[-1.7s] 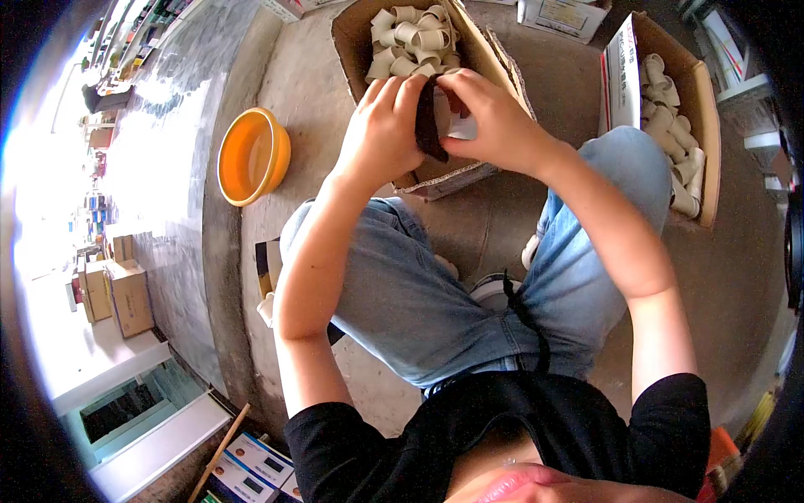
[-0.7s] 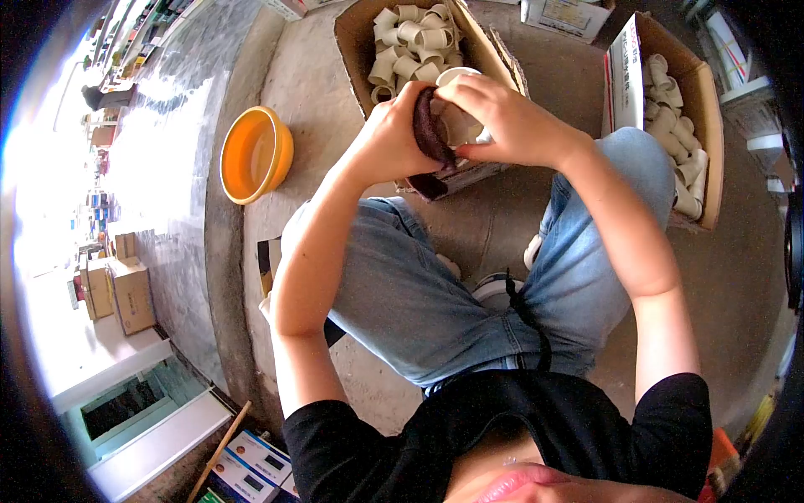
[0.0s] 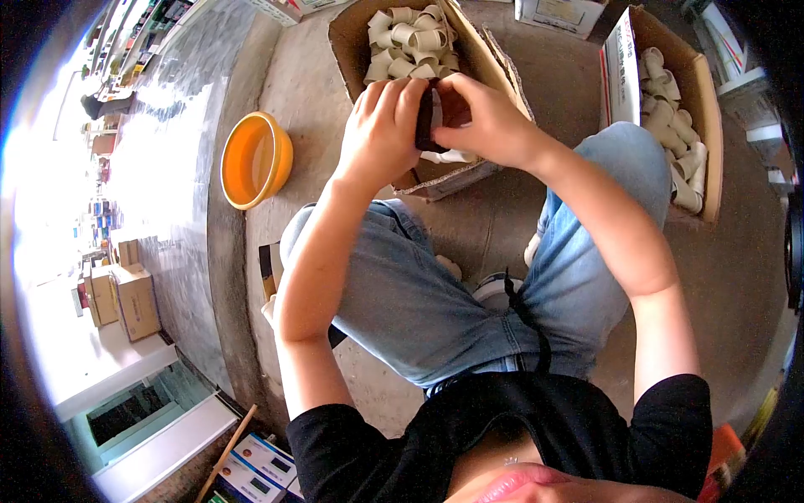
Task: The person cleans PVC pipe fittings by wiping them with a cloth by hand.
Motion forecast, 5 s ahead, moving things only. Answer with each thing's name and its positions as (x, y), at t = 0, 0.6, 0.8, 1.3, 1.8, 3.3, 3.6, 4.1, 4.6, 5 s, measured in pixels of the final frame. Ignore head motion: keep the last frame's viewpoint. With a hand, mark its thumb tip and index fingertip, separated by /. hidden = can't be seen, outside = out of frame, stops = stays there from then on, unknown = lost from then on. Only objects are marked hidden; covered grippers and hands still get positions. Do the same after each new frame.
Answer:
dark brown cloth: (425, 121) (440, 148) (425, 124) (429, 115) (416, 133) (397, 129) (359, 113) (390, 97) (414, 128) (399, 141)
white PVC pipe coupling: (440, 111) (464, 141) (444, 111) (448, 108) (444, 110) (437, 93) (448, 71) (445, 76) (455, 76) (420, 87)
left hand: (417, 124)/(423, 81) (438, 160)/(441, 109) (432, 128)/(414, 85) (431, 130)/(426, 80) (427, 145)/(415, 83) (361, 72)/(378, 85) (321, 78)/(321, 80) (379, 97)/(360, 76) (408, 112)/(421, 79) (391, 99)/(383, 87)
right hand: (437, 132)/(433, 92) (449, 96)/(456, 116) (436, 93)/(435, 100) (432, 127)/(441, 100) (429, 145)/(431, 95) (457, 57)/(448, 96) (472, 42)/(456, 80) (468, 44)/(457, 79) (476, 45)/(463, 80) (435, 77)/(444, 100)

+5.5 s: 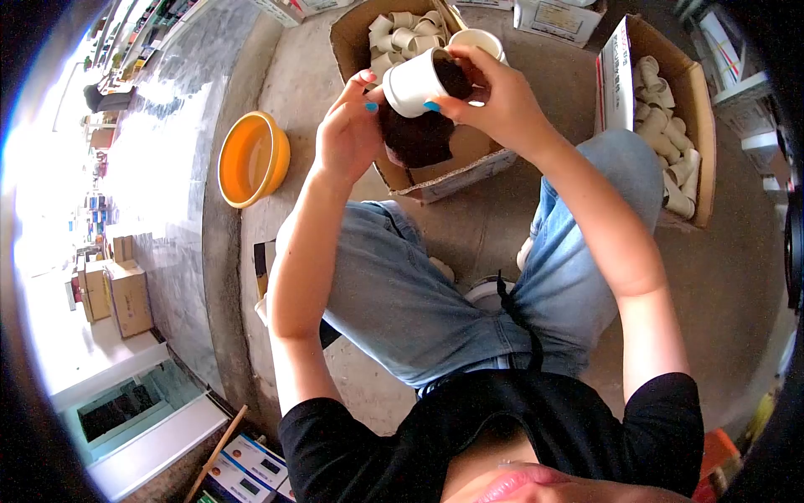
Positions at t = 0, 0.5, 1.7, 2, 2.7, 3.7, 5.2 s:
dark brown cloth: (416, 133) (402, 111) (403, 121) (408, 103) (388, 135) (387, 114) (386, 132)
white PVC pipe coupling: (418, 83) (448, 70) (439, 95) (446, 84) (420, 84) (429, 94) (418, 98)
left hand: (366, 104)/(378, 73) (390, 90)/(376, 71) (396, 118)/(407, 74) (432, 118)/(411, 63) (407, 117)/(399, 86) (415, 124)/(400, 90) (415, 123)/(404, 101)
right hand: (430, 107)/(443, 61) (467, 54)/(454, 70) (450, 72)/(434, 78) (459, 60)/(443, 77) (447, 112)/(436, 52) (442, 115)/(431, 84) (445, 116)/(426, 74)

